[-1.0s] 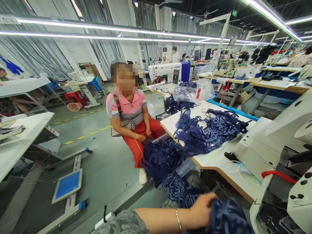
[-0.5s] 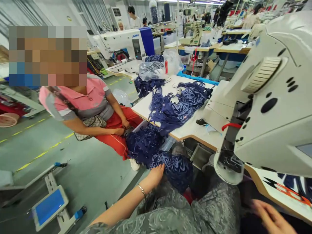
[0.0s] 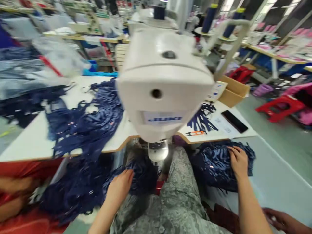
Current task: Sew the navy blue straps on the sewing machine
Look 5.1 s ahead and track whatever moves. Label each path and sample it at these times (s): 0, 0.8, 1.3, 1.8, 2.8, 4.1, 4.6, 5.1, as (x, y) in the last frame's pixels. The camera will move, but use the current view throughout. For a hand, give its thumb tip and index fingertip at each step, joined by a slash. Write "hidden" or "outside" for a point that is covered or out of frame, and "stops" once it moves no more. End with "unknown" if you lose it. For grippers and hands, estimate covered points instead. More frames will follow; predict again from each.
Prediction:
navy patterned bra: (137, 177) (155, 180) (146, 192) (168, 178) (168, 158) (168, 158) (166, 156) (170, 155)
left hand: (132, 174)/(134, 173) (130, 158)/(136, 159) (154, 190)/(155, 178) (161, 166)/(160, 156) (157, 166)/(162, 151) (158, 165)/(160, 150) (158, 164)/(159, 150) (163, 163)/(161, 153)
right hand: (232, 150)/(230, 153) (176, 168)/(174, 160) unknown

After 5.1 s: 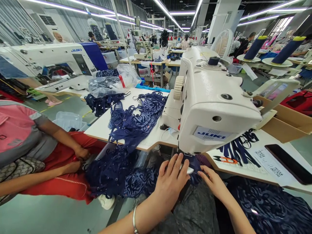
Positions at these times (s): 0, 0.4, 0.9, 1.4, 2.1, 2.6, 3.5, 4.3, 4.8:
navy patterned bra: (194, 170) (180, 172) (197, 193) (197, 190) (195, 186) (189, 180) (188, 169) (188, 163) (191, 180)
navy strap with metal slider: hidden hidden hidden hidden hidden hidden (225, 141) (222, 152) (207, 153)
left hand: (188, 174)/(188, 164) (149, 154)/(153, 152) (186, 180)/(192, 171) (183, 174)/(188, 164) (181, 174)/(187, 163) (181, 173)/(186, 162) (189, 191)/(195, 173) (192, 173)/(194, 164) (184, 175)/(191, 169)
right hand: (199, 171)/(198, 170) (199, 167)/(197, 170) (190, 158)/(194, 163) (194, 154)/(196, 157) (193, 154)/(195, 158) (194, 154)/(194, 156) (221, 143)/(222, 146) (224, 150)/(218, 152) (196, 154)/(194, 151)

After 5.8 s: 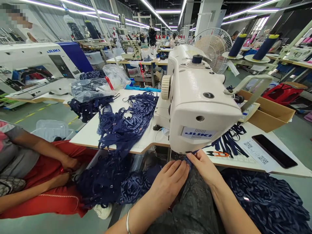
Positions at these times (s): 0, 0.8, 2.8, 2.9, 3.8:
navy patterned bra: (180, 166) (180, 162) hidden (189, 171) (183, 161)

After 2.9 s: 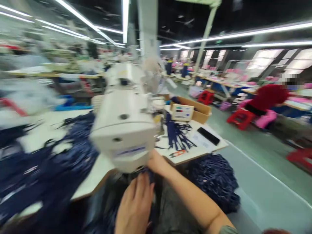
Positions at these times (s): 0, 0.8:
navy patterned bra: (149, 189) (143, 181)
left hand: (148, 194)/(154, 178) (150, 186)/(146, 176)

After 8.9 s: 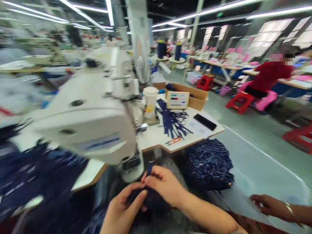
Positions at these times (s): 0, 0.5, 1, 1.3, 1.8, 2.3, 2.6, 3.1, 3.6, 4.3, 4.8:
navy patterned bra: (152, 198) (140, 209) (138, 208) (142, 206) (135, 194) (141, 185) (143, 176) (143, 180) (137, 204) (137, 206) (135, 207)
navy strap with metal slider: (150, 169) (147, 179) (156, 184) (154, 181) (141, 164) (139, 163) (140, 163) (141, 163) (142, 171) (148, 179) (151, 186)
left hand: (148, 193)/(147, 189) (139, 194)/(141, 191) (135, 196)/(136, 188) (138, 194)/(141, 190) (128, 186)/(122, 187) (132, 193)/(139, 178) (136, 183)/(137, 172) (138, 187)/(140, 176) (133, 202)/(133, 192) (130, 196)/(133, 192) (128, 199)/(130, 194)
right hand: (144, 180)/(142, 182) (140, 192)/(140, 190) (145, 191)/(142, 197) (143, 190)/(142, 193) (135, 174)/(135, 174) (136, 165)/(139, 162) (138, 155)/(138, 156) (138, 166)/(144, 168) (136, 184)/(138, 186) (140, 191)/(137, 194) (141, 194)/(137, 199)

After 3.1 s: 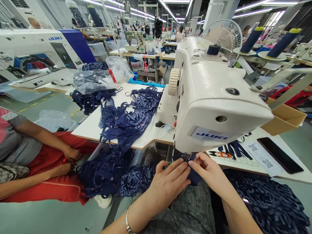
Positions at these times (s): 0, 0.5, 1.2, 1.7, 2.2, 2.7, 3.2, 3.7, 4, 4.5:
navy patterned bra: (193, 174) (190, 194) (188, 195) (185, 194) (185, 185) (188, 176) (192, 172) (190, 164) stops
navy strap with metal slider: (192, 157) (197, 167) (203, 179) (204, 187) (193, 159) (190, 155) hidden hidden hidden hidden
left hand: (189, 178)/(192, 169) (192, 192)/(186, 180) (183, 181)/(188, 180) (182, 183)/(185, 180) (179, 174)/(175, 160) (180, 177)/(189, 168) (185, 174)/(189, 164) (187, 171)/(188, 159) stops
right hand: (190, 159)/(193, 163) (191, 175)/(188, 177) (190, 183)/(190, 185) (190, 186)/(189, 189) (188, 166)/(188, 169) (186, 157)/(189, 156) (190, 148)/(187, 146) (189, 144)/(183, 142) (188, 143)/(185, 139) (188, 143)/(183, 138)

